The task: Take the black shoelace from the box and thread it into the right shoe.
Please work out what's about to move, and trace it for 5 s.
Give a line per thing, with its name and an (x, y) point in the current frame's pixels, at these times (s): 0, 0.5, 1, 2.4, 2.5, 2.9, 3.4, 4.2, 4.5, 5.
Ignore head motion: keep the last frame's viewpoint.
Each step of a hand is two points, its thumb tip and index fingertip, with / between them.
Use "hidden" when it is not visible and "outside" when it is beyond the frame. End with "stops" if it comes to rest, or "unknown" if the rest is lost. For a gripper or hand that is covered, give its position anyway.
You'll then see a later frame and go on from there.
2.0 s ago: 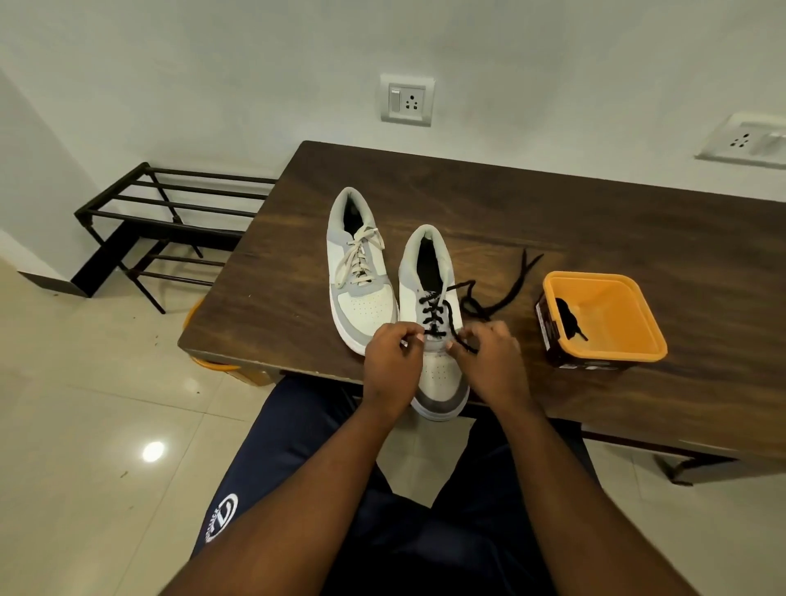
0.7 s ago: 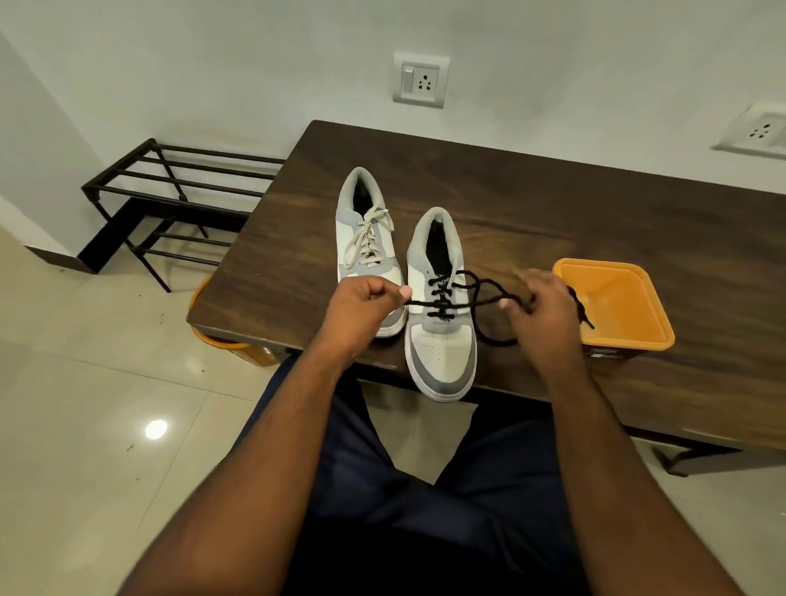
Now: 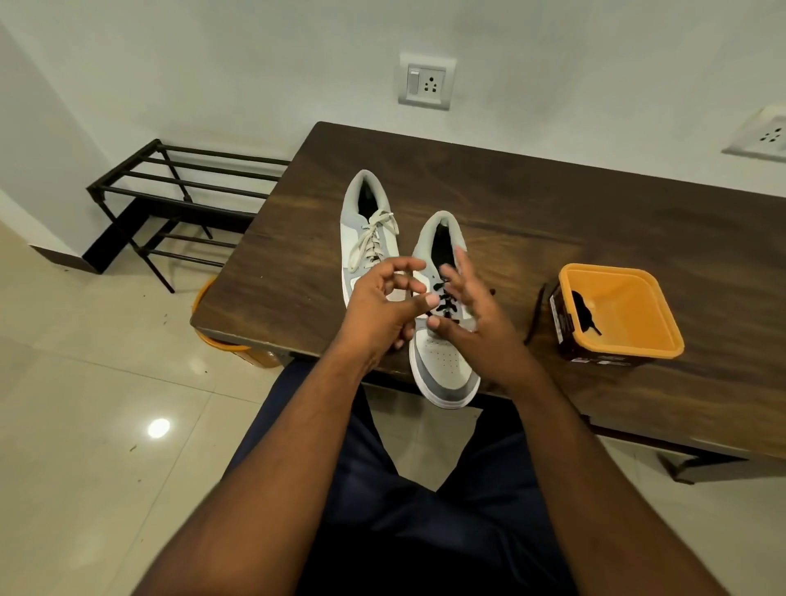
left hand: (435, 295)/(422, 266) (430, 276)/(414, 254) (403, 273)/(411, 265) (427, 272)/(428, 281) (427, 271)/(429, 279) (427, 285)/(428, 281) (334, 244)/(336, 231) (329, 264)/(331, 255) (420, 282)/(418, 308) (349, 254)/(357, 260)
right hand: (426, 319)/(456, 247) (446, 296)/(441, 300) (467, 284)/(462, 274) (445, 277)/(448, 263) (443, 276)/(447, 262) (439, 275)/(441, 269) (442, 277)/(438, 276) (467, 285)/(462, 286) (467, 284)/(460, 284) (474, 300)/(477, 304)

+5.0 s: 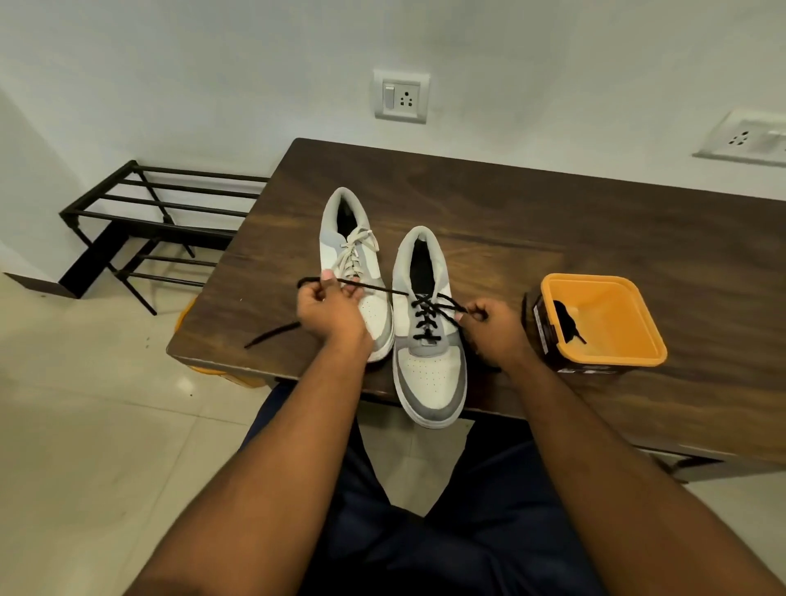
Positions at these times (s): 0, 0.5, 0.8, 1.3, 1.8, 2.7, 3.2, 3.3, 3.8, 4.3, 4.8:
black shoelace: (427, 311) (429, 311) (427, 310) (427, 310) (427, 309) (426, 289) (437, 296) (430, 296) stops
left hand: (327, 275)/(336, 281) (401, 285)/(403, 290) (335, 275)/(340, 284) (401, 290)/(404, 297) (382, 262)/(379, 243) (403, 279)/(424, 269) (441, 294)/(434, 301) (427, 284)/(416, 299) (352, 303)/(339, 306) (409, 296)/(401, 303) (402, 290)/(387, 272)
right hand: (457, 315)/(459, 320) (457, 330)/(456, 325) (474, 308)/(477, 302) (448, 286)/(447, 291) (474, 248)/(470, 247) (442, 257)/(440, 238) (446, 268)/(451, 281) (457, 263)/(459, 267) (499, 266)/(497, 258) (444, 293)/(440, 278) (467, 293)/(469, 288)

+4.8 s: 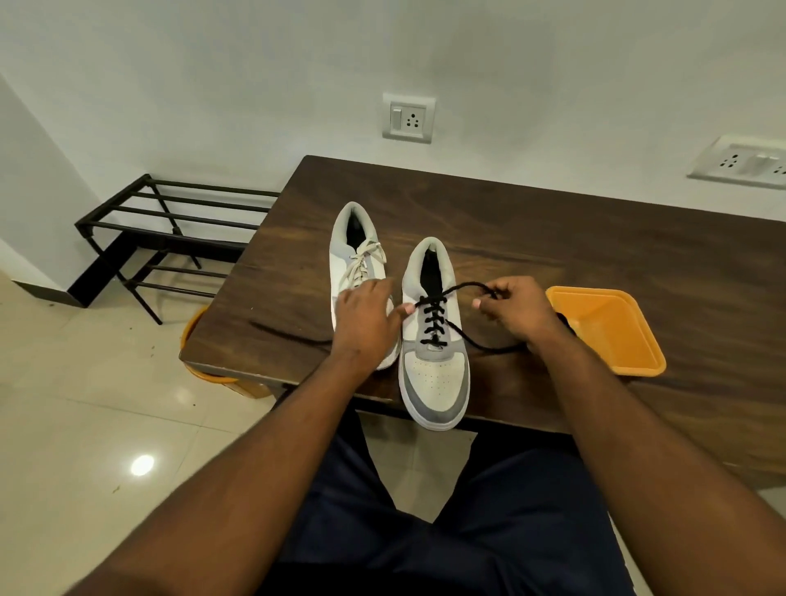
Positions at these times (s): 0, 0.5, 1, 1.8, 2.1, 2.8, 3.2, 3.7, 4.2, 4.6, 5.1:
left hand: (410, 299)/(395, 282) (399, 301)/(400, 315) (427, 291)/(427, 297) (411, 275)/(420, 260) (419, 278)/(410, 263) (423, 268)/(419, 281) (449, 296)/(436, 287) (436, 275)/(435, 281) (415, 259)/(420, 276) (419, 263)/(417, 275) (427, 266)/(429, 269)
right hand: (472, 304)/(474, 298) (469, 295)/(468, 305) (457, 267)/(454, 278) (444, 280)/(457, 277) (438, 291)/(445, 275) (432, 305)/(454, 297) (445, 306)/(467, 297) (438, 297)/(465, 289) (427, 303)/(448, 290) (439, 286)/(454, 294) (440, 297)/(447, 287)

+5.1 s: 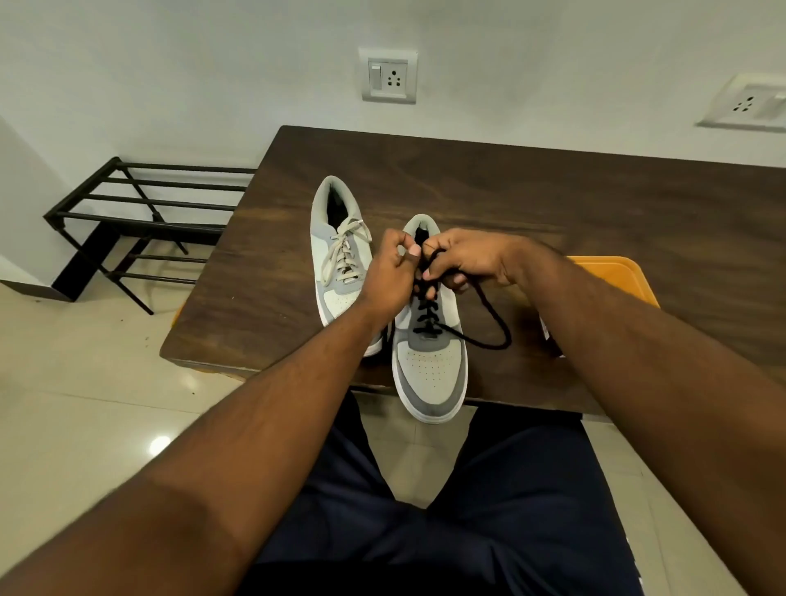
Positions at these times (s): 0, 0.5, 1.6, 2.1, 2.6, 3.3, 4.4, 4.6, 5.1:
white and grey sneaker with black lace: (429, 322) (429, 322) (429, 322) (433, 307) (431, 302) (434, 282) stops
black shoelace: (429, 295) (432, 291) (434, 279) (441, 274) (441, 269) (440, 268) (443, 256) (443, 257) (470, 134)
left hand: (413, 244)/(415, 247) (429, 284)/(421, 284) (397, 317)/(386, 305) (431, 348)/(431, 350) (438, 375)/(429, 386) (445, 334)/(422, 312) (437, 193)/(441, 195) (432, 199)/(438, 195) (427, 231)/(429, 206)
right hand: (428, 276)/(434, 266) (426, 262)/(434, 256) (443, 204)/(464, 221) (461, 197)/(462, 207) (474, 177)/(470, 183) (441, 228)/(436, 219) (456, 222)/(458, 206) (448, 228)/(449, 237) (435, 283)/(457, 249)

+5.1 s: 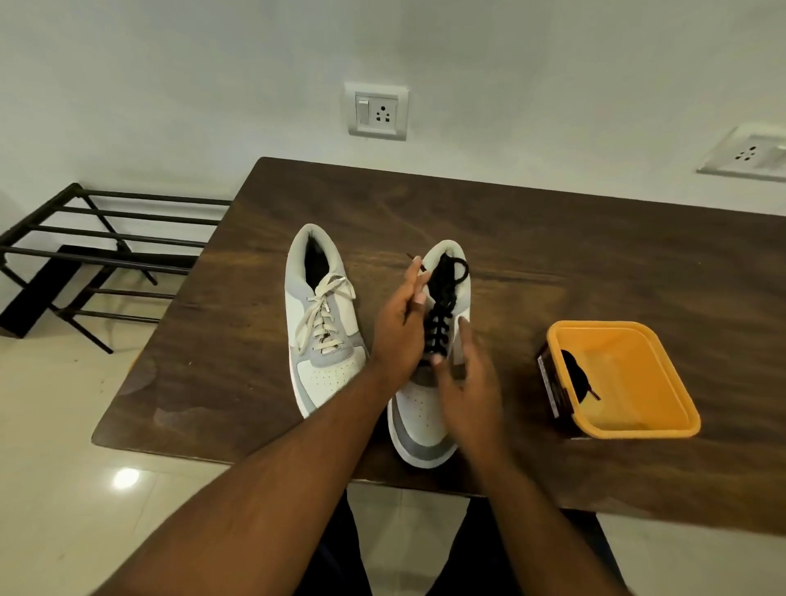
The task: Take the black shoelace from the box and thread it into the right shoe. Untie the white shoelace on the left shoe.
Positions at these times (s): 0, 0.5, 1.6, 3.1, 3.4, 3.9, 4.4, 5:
white and grey sneaker with black lace: (434, 354) (457, 274) (463, 201) (472, 226) stops
white and grey sneaker with white lace: (323, 328) (323, 328) (323, 328) (430, 387) stops
white shoelace: (323, 311) (323, 311) (323, 311) (435, 368) (450, 379) (464, 429) (440, 367) (434, 391)
left hand: (420, 293)/(422, 263) (426, 313)/(397, 266) (436, 310)/(420, 261) (454, 398)/(407, 330) (450, 395)/(403, 332) (448, 397)/(403, 333) (448, 399)/(404, 333) (427, 427)/(409, 319)
right hand: (429, 356)/(455, 315) (442, 300)/(458, 260) (452, 255)/(456, 235) (471, 376)/(472, 369) (556, 434)/(557, 432) (570, 431)/(532, 431) (429, 384)/(438, 333) (455, 372)/(439, 342)

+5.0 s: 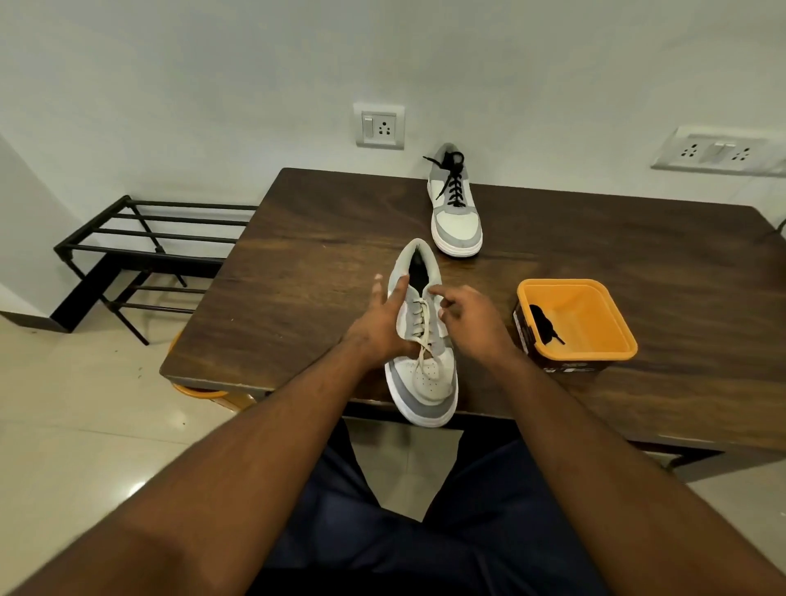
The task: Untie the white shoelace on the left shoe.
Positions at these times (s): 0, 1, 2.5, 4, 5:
white shoelace: (425, 329) (429, 323) (424, 323) (419, 324) (437, 318)
left hand: (419, 355)/(405, 274) (429, 357)/(421, 290) (388, 310)/(396, 262) (402, 291)/(400, 297) (402, 292)/(404, 298)
right hand: (441, 311)/(428, 290) (454, 312)/(440, 301) (453, 281)/(447, 260) (413, 302)/(409, 292) (495, 249)/(492, 247)

